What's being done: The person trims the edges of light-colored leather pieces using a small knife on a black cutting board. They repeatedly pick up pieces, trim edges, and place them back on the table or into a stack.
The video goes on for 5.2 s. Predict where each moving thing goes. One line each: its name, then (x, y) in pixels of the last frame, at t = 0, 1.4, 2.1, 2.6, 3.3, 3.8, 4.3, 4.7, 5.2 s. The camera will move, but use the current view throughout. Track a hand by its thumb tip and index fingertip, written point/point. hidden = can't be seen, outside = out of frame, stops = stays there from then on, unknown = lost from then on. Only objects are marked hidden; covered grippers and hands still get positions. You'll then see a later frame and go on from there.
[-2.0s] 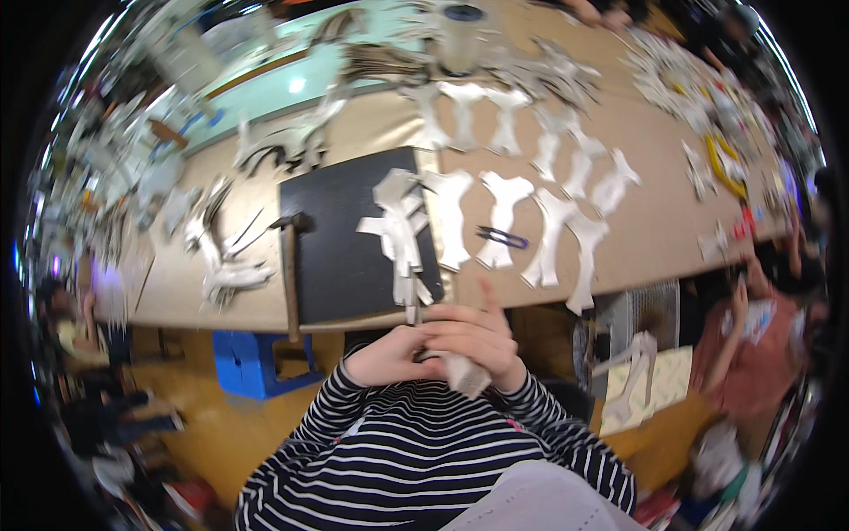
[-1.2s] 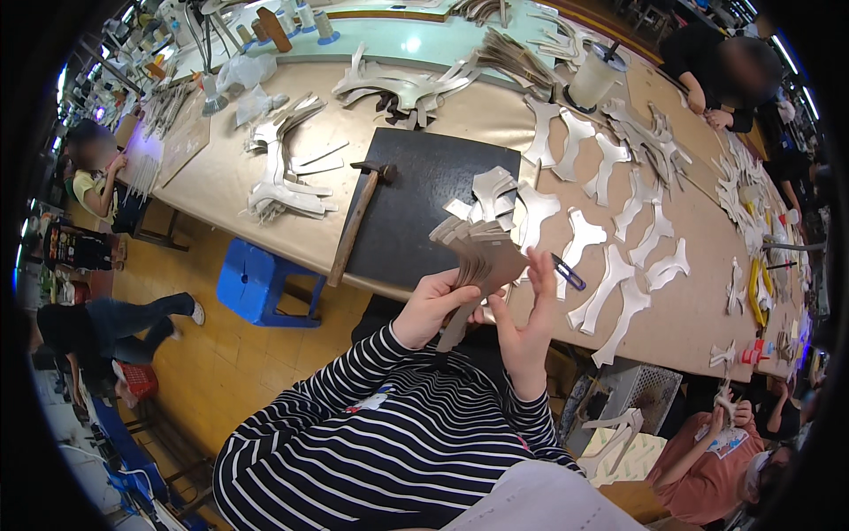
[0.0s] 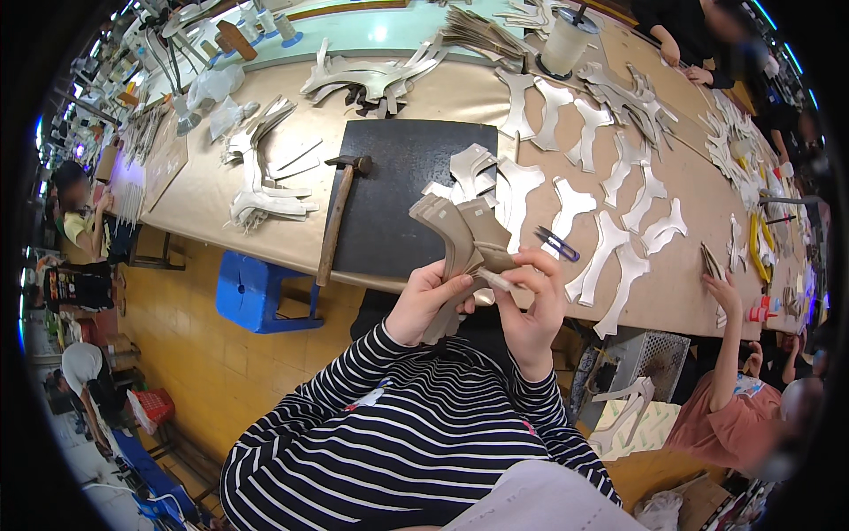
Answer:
stack of curved beige leather pieces: (462, 250) (369, 244) (427, 238) (426, 231) (372, 212) (386, 192) (415, 274) (417, 272) (458, 268)
stack of cream Y-shaped leather pieces: (471, 173) (465, 205) (464, 210) (436, 180) (413, 185) hidden hidden hidden hidden
left hand: (468, 276)/(478, 275) (381, 245)/(382, 254) (439, 244)/(447, 236) (439, 234)/(448, 226) (375, 211)/(384, 205) (417, 248)/(411, 206) (459, 295)/(468, 252) (456, 283)/(469, 247) (479, 281)/(471, 221)
right hand: (494, 283)/(511, 267) (462, 233)/(486, 207) (473, 238)/(493, 215) (445, 212)/(458, 202) (423, 216)/(436, 197) (426, 262)/(461, 198) (417, 311)/(422, 239) (414, 303)/(423, 251) (430, 281)/(458, 227)

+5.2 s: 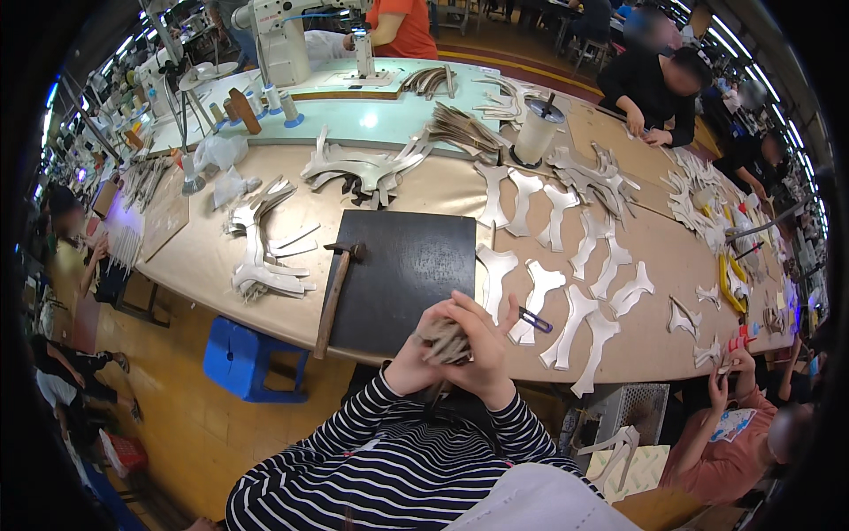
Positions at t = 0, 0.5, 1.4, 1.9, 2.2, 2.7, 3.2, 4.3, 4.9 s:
stack of curved beige leather pieces: (446, 342) (423, 201) (418, 199) (417, 198) (418, 198) (435, 200) (406, 204) (395, 197) (380, 190)
thick bundle of beige leather pieces: (467, 133) (467, 133) (463, 132) (468, 130) (463, 127) (446, 155) (570, 126) (427, 280) (427, 280)
few loose Y-shaped leather pieces: hidden hidden hidden hidden hidden hidden (452, 166) (421, 164) (421, 159)
left hand: (464, 353)/(455, 302) (443, 209)/(452, 195) (441, 194)/(439, 190) (438, 193)/(436, 189) (441, 194)/(441, 188) (458, 204)/(461, 194) (429, 215)/(434, 202) (427, 204)/(429, 190) (404, 185)/(405, 181)
right hand: (421, 353)/(446, 307) (474, 223)/(491, 178) (467, 149)/(479, 142) (466, 138)/(478, 140) (469, 139)/(471, 127) (466, 190)/(462, 156) (569, 164)/(583, 140) (428, 175)/(426, 163) (457, 154)/(439, 137)

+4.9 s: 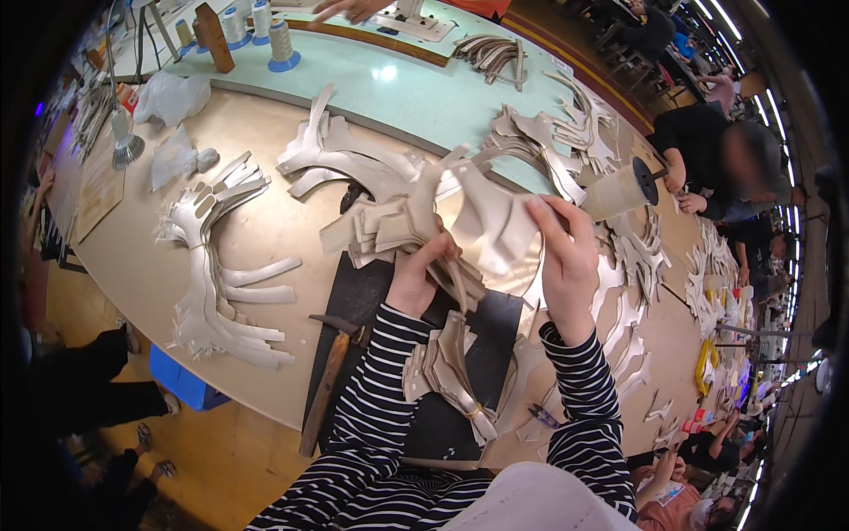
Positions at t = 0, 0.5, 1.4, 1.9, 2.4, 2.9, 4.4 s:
stack of curved beige leather pieces: (405, 228) (395, 230) (395, 229) (396, 239) (414, 238) (427, 238) (395, 316)
banded bundle of Y-shaped leather pieces: (533, 143) (533, 143) (533, 143) (533, 143) (533, 143) (533, 143) (681, 282)
few loose Y-shaped leather pieces: (494, 219) (489, 236) (531, 172) (649, 152) hidden hidden hidden
left hand: (445, 236)/(444, 222) (432, 234)/(429, 219) (432, 236)/(429, 220) (419, 232)/(419, 219) (433, 244)/(444, 219) (455, 260)/(462, 226) (420, 347)/(426, 304)
right hand: (549, 232)/(536, 199) (541, 243)/(518, 220) (537, 224)/(545, 193) (659, 197)/(658, 175) (532, 240)/(538, 202) (449, 285)/(452, 266) (642, 316)/(699, 285)

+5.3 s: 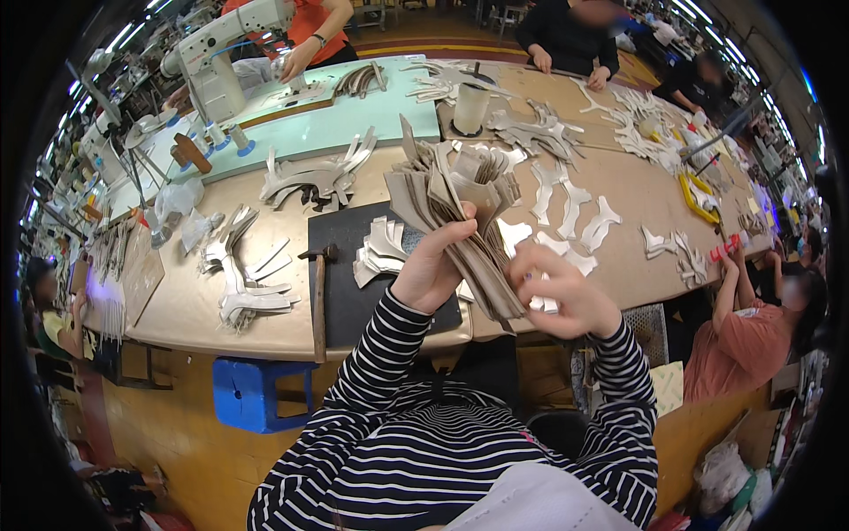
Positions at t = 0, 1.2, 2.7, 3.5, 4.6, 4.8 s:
stack of curved beige leather pieces: (451, 219) (450, 239) (411, 229) (438, 251) (423, 102) (421, 104)
left hand: (468, 223)/(471, 213) (478, 253)/(476, 234) (433, 217)/(432, 215) (466, 264)/(464, 244) (369, 313)/(368, 303) (370, 312)/(368, 302)
right hand: (528, 312)/(529, 306) (550, 277)/(540, 269) (478, 348)/(482, 341) (474, 289)/(486, 251) (432, 119)/(423, 99) (412, 149)/(408, 128)

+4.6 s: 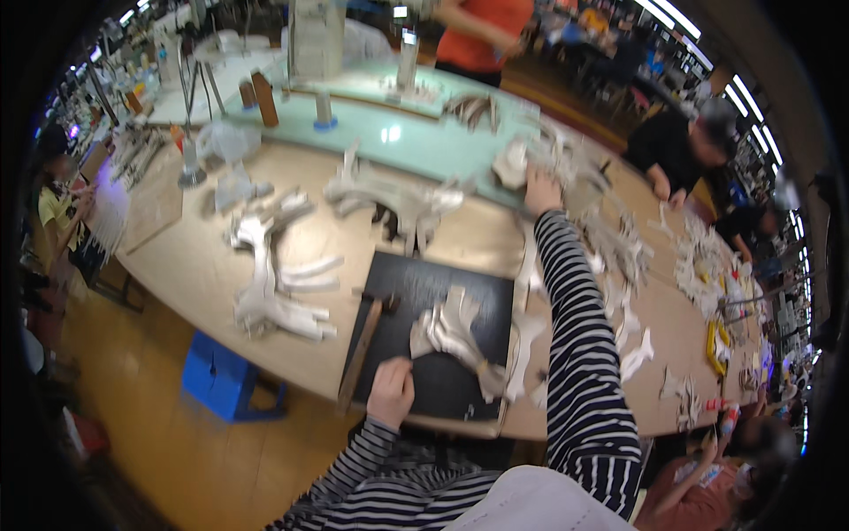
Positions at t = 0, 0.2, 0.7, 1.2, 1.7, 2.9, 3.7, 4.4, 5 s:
thick bundle of beige leather pieces: (455, 335) (455, 335) (443, 353) (471, 395) (350, 310) (453, 374) (407, 371) (414, 378) (468, 399)
small stack of white leather pieces: hidden hidden hidden hidden hidden hidden (494, 343) (480, 352) (486, 336)
left hand: (404, 373)/(408, 364) (405, 372)/(408, 363) (423, 365)/(431, 361) (453, 383)/(451, 389) (354, 278)/(357, 285) (445, 377)/(444, 358) (435, 364)/(430, 364) (417, 373)/(427, 354) (466, 402)/(470, 381)
right hand: (532, 187)/(531, 162) (507, 216)/(512, 191) (446, 388)/(460, 354) (454, 447)/(452, 438) (451, 486)/(454, 481) (518, 362)/(488, 337) (488, 363)/(499, 347) (471, 371)/(502, 343) (493, 390)/(491, 373)

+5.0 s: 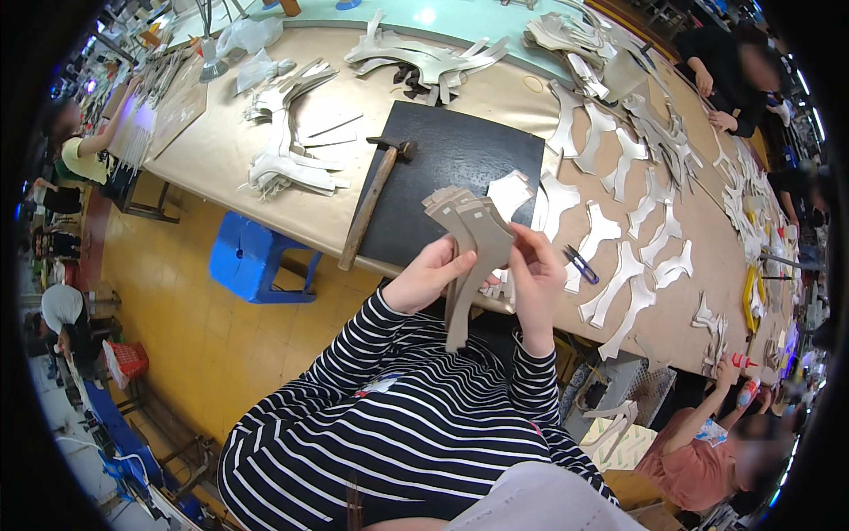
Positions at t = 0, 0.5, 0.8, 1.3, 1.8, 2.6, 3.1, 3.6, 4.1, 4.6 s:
thick bundle of beige leather pieces: (474, 246) (483, 245) (477, 245) (485, 247) (453, 241) (395, 204) (472, 241) (465, 221) (402, 176) (402, 178)
single curved beige leather piece: hidden hidden hidden hidden (500, 259) (496, 241) (521, 261) (518, 217) (569, 95) (558, 102)
left hand: (476, 257)/(485, 237) (482, 260)/(498, 244) (494, 301)/(498, 241) (488, 297)/(497, 257) (468, 265)/(473, 250) (416, 219)/(410, 205) (495, 267)/(493, 255) (492, 238)/(485, 223) (430, 178)/(427, 176) (428, 177)/(424, 175)
right hand: (509, 248)/(507, 227) (498, 274)/(514, 249) (494, 281)/(505, 267) (503, 287)/(506, 275) (511, 261)/(520, 244) (517, 221)/(525, 210) (547, 246)/(559, 240) (529, 219)/(545, 209) (571, 109)/(568, 113) (560, 125)/(560, 125)

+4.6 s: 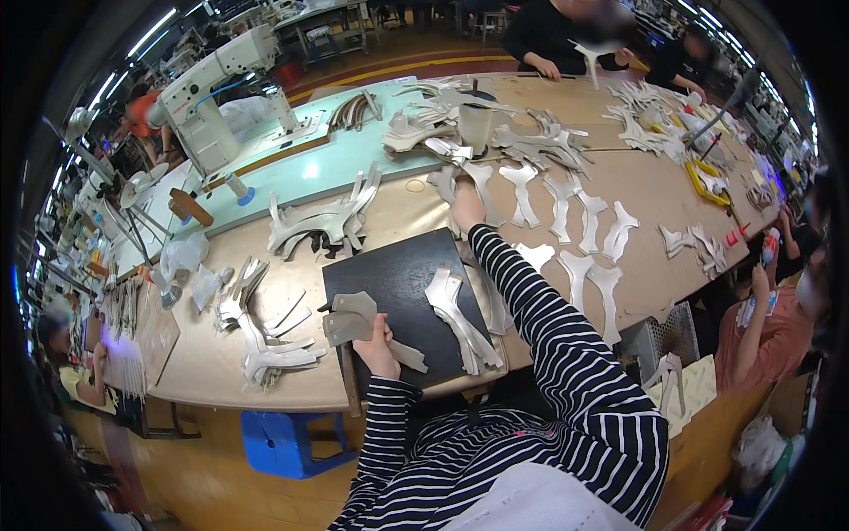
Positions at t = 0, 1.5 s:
right hand: (456, 200)/(458, 200) (619, 199)/(613, 195)

